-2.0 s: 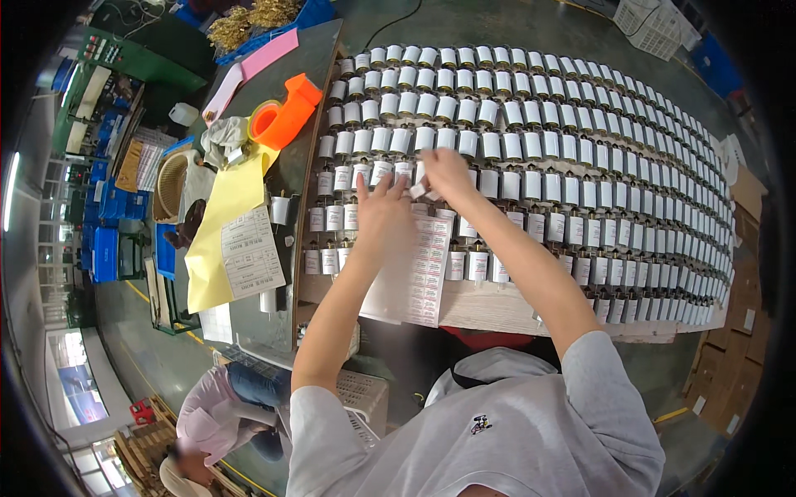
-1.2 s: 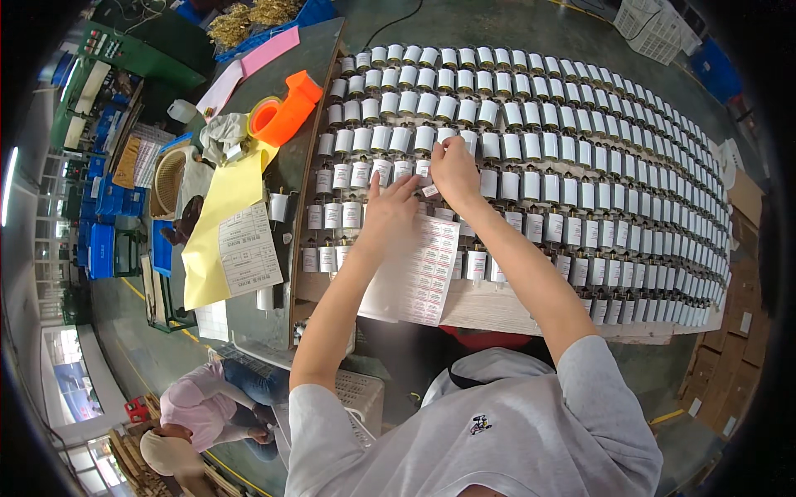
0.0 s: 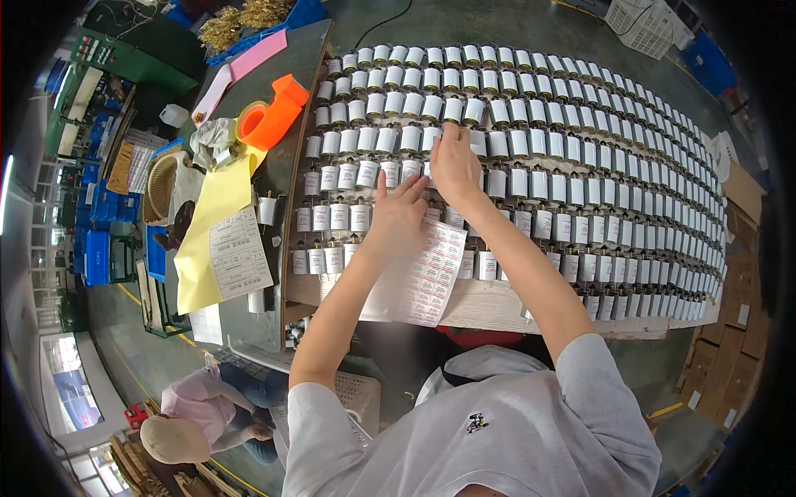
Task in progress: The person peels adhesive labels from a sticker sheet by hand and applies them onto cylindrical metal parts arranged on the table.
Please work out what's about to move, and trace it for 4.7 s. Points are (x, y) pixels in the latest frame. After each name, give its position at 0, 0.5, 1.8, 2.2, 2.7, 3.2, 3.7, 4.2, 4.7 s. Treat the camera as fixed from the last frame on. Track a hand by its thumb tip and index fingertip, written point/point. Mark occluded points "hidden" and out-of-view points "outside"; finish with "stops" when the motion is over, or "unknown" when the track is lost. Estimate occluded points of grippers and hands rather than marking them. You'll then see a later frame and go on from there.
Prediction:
sticker sheet with red-printed labels: (418, 271) (425, 272) (438, 280) (440, 278) (436, 276) (453, 287) (463, 285) (469, 286) (482, 283)
left hand: (416, 220)/(419, 208) (428, 216)/(429, 202) (434, 229)/(435, 223) (444, 222)/(441, 216) (451, 221)/(445, 209) (451, 240)/(446, 234) (441, 227)/(432, 234) (464, 243)/(465, 227) (468, 239)/(473, 227)
right hand: (437, 141)/(448, 131) (461, 140)/(469, 133) (463, 174)/(463, 184) (462, 178)/(464, 193) (495, 158)/(497, 168) (492, 259)/(488, 235) (509, 244)/(519, 248) (512, 237)/(523, 246) (516, 235)/(530, 242)

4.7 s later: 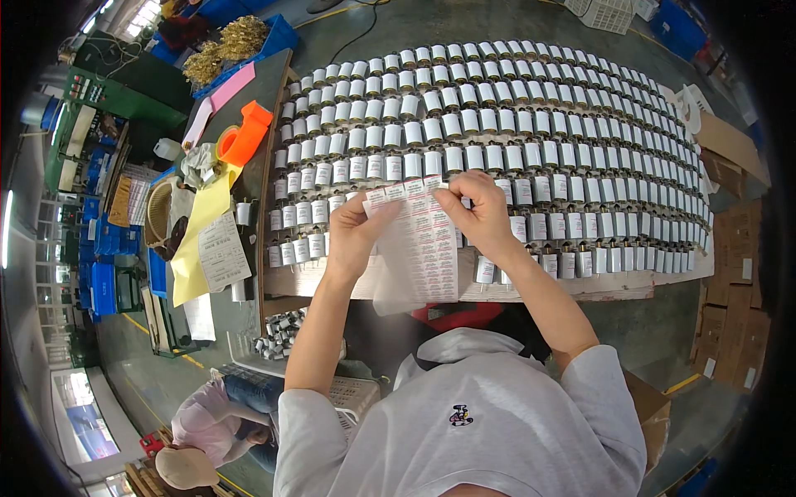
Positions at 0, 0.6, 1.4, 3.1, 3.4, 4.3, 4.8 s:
sticker sheet with red-printed labels: (414, 245) (412, 244) (418, 259) (423, 252) (429, 251) (438, 248) (452, 251)
small adhesive label: hidden hidden (436, 179) (448, 183) (462, 160) hidden hidden
left hand: (394, 207)/(397, 196) (397, 204)/(399, 194) (409, 225)/(409, 222) (421, 199)/(420, 198) (427, 197)/(426, 195) (449, 187)/(448, 181) (443, 198)/(449, 189)
right hand: (438, 197)/(455, 202) (438, 179)/(440, 163) (445, 153)/(442, 153) (447, 140)/(454, 143) (473, 127)/(482, 124) (474, 145)/(475, 150) (458, 192)/(463, 189)

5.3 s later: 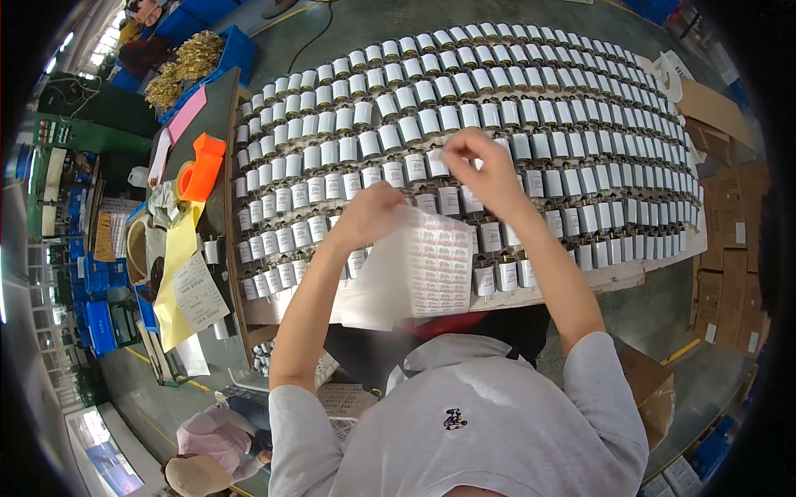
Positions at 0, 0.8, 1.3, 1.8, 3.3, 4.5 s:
sticker sheet with red-printed labels: (417, 266) (430, 265) (437, 262) (429, 271) (414, 281) (421, 269)
small adhesive label: (437, 155) (438, 157) (444, 156) (440, 180) stops
left hand: (396, 215)/(403, 214) (422, 203)/(426, 201) (430, 197)/(430, 193) (399, 221)/(403, 214) (379, 241)/(376, 247) (403, 230)/(407, 225)
right hand: (444, 157)/(445, 156) (446, 156)/(452, 165) (462, 132)/(468, 146) (458, 237)/(454, 233) (445, 239)/(463, 244) (448, 211)/(456, 180)

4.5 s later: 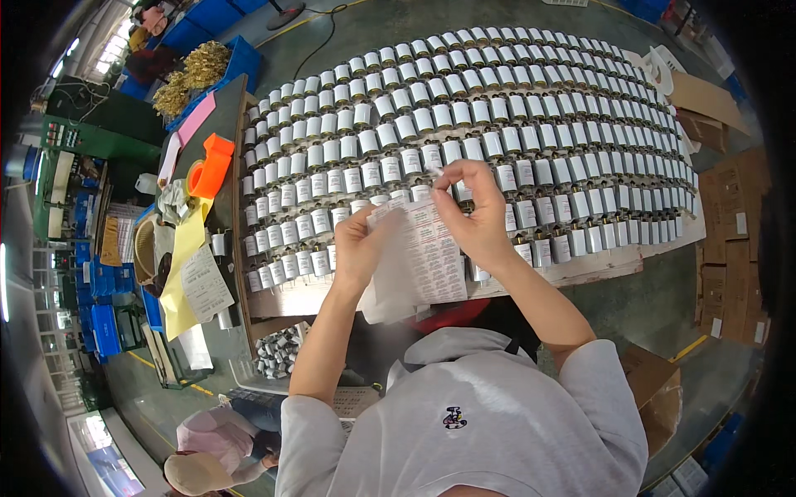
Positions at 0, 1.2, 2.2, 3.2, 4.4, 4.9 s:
sticker sheet with red-printed labels: (415, 252) (436, 252) (446, 248) (462, 245) (499, 240) (494, 239)
small adhesive label: (437, 173) (450, 153) hidden hidden hidden hidden
small adhesive label: hidden (461, 170) (467, 147) hidden hidden hidden
left hand: (397, 216)/(401, 212) (438, 197)/(438, 193) (455, 185)/(452, 183) (481, 182)/(479, 174) (501, 194)/(500, 197) (496, 179)/(495, 171)
right hand: (437, 194)/(442, 165) (458, 150)/(463, 156) (475, 141)/(486, 129) (505, 118)/(507, 105) (520, 134)/(519, 143) (513, 137)/(515, 145)

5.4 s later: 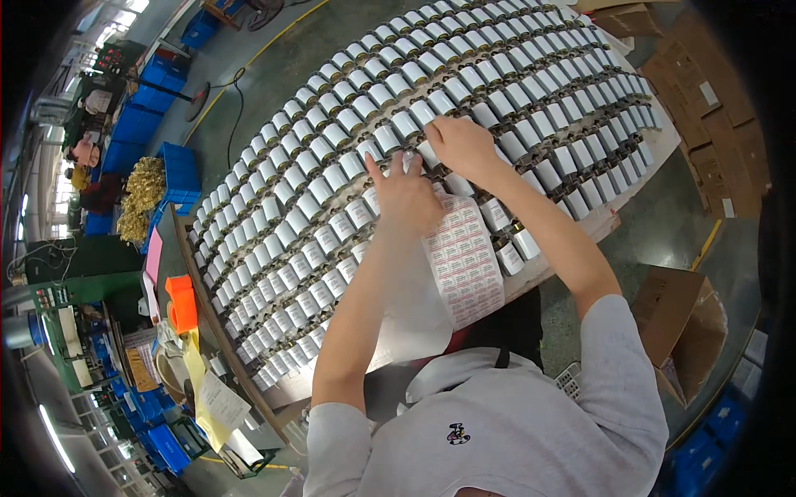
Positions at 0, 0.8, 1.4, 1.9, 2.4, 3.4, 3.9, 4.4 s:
sticker sheet with red-printed labels: (445, 271) (406, 318) (378, 340) (365, 342) (318, 377) (302, 372) (303, 382) (264, 390)
small adhesive label: hidden hidden hidden hidden hidden (247, 319) (213, 344) (229, 293)
small adhesive label: hidden hidden hidden hidden hidden hidden (229, 358) (241, 306)
left hand: (429, 197)/(422, 187) (357, 303)/(353, 300) (341, 319)/(340, 321) (327, 323)/(330, 330) (285, 369)/(283, 369) (265, 360)/(263, 350) (260, 374)/(267, 375) (219, 368)/(217, 363)
right hand: (430, 130)/(441, 140) (414, 295)/(417, 283) (391, 309)/(394, 301) (378, 311)/(388, 306) (319, 346)/(332, 344) (268, 329)/(261, 320) (249, 364)/(216, 345) (220, 293)/(224, 297)

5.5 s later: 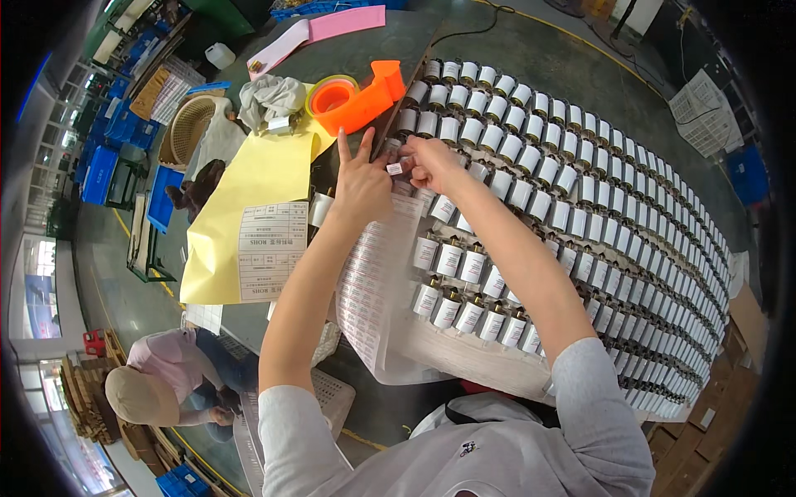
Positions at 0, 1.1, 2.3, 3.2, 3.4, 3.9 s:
sticker sheet with red-printed labels: (379, 283) (393, 282) (420, 283) (433, 287) stops
small adhesive label: (394, 168) (433, 156) hidden hidden hidden hidden
left hand: (382, 187)/(381, 180) (395, 192)/(398, 187) (418, 194)/(419, 185) (430, 224)/(436, 222) (427, 205)/(427, 202) (445, 202)/(440, 200)
right hand: (411, 140)/(403, 147) (452, 126)/(455, 129) (464, 164)/(458, 175) (473, 161)/(469, 167) (465, 164)/(463, 174) (468, 163)/(464, 174)

